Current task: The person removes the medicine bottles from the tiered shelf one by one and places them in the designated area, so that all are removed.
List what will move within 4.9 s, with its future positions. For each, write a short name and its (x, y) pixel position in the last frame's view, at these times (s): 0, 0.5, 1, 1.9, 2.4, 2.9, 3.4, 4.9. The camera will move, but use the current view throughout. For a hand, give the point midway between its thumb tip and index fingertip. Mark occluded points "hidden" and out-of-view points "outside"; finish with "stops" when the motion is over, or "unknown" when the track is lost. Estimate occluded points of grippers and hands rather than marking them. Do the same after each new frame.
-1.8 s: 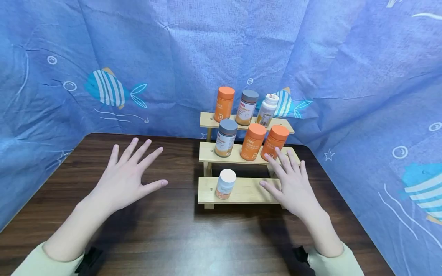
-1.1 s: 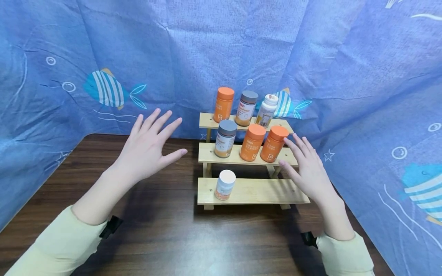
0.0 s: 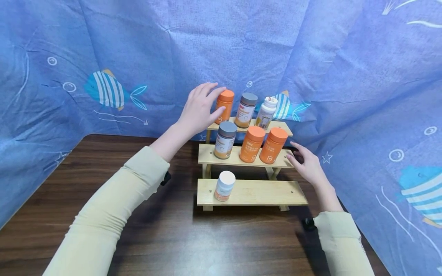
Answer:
orange medicine bottle: (224, 107) (225, 107) (225, 107) (219, 108) (209, 107) (193, 109) (187, 116) (182, 140)
left hand: (225, 97) (229, 94) (230, 97) (222, 97) (211, 96) (191, 97) (185, 107) (181, 134)

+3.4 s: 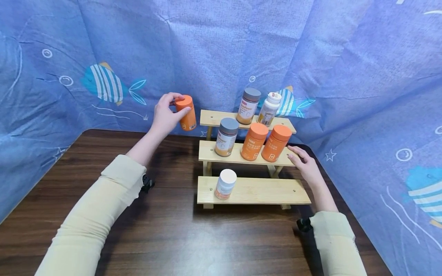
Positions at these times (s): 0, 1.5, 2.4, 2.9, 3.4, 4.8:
orange medicine bottle: (186, 113) (181, 138) stops
left hand: (185, 103) (181, 130) (192, 113) (213, 102) (237, 92) (253, 96)

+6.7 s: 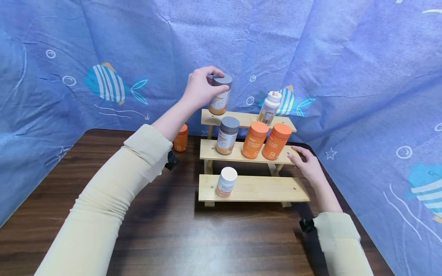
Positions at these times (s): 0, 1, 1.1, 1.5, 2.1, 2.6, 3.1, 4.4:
gray-capped medicine bottle: (220, 95) (183, 103) (179, 104) (168, 110) (161, 124) (163, 132) stops
left hand: (227, 79) (184, 87) (180, 89) (168, 98) (159, 114) (161, 123) (160, 126) (162, 113)

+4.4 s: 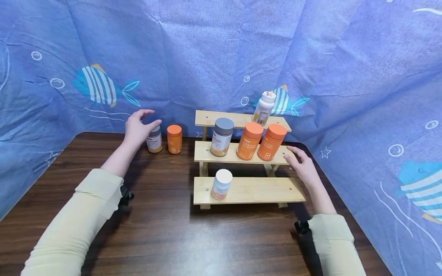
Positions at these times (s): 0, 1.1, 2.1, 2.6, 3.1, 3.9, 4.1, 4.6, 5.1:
left hand: (155, 115) (187, 91) (233, 75) (250, 75) (265, 81) (275, 92) (275, 93) (274, 97) (271, 100)

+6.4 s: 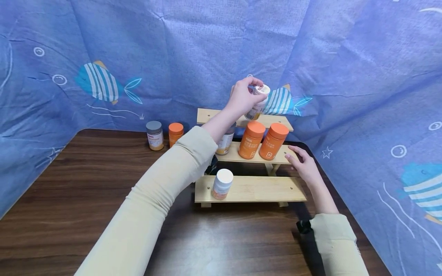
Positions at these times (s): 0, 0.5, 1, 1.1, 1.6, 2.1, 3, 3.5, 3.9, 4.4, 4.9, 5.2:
white bottle with yellow label: (257, 102) (245, 98) (230, 99) (228, 99) (210, 103) (191, 109) (157, 116) (140, 122) (131, 128) (132, 133) stops
left hand: (266, 88) (254, 82) (238, 82) (235, 83) (215, 86) (193, 91) (154, 101) (137, 108) (127, 114) (125, 120) (127, 124) (126, 124)

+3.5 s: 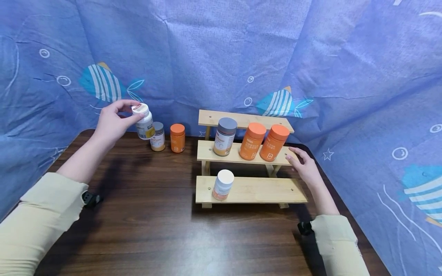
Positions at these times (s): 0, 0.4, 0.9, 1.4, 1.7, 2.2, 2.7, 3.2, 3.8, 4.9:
white bottle with yellow label: (144, 122) (135, 128) (136, 133) stops
left hand: (139, 108) (129, 115) (128, 121) (129, 124) (129, 124) (127, 122) (141, 121) (156, 121) (179, 124) (221, 129)

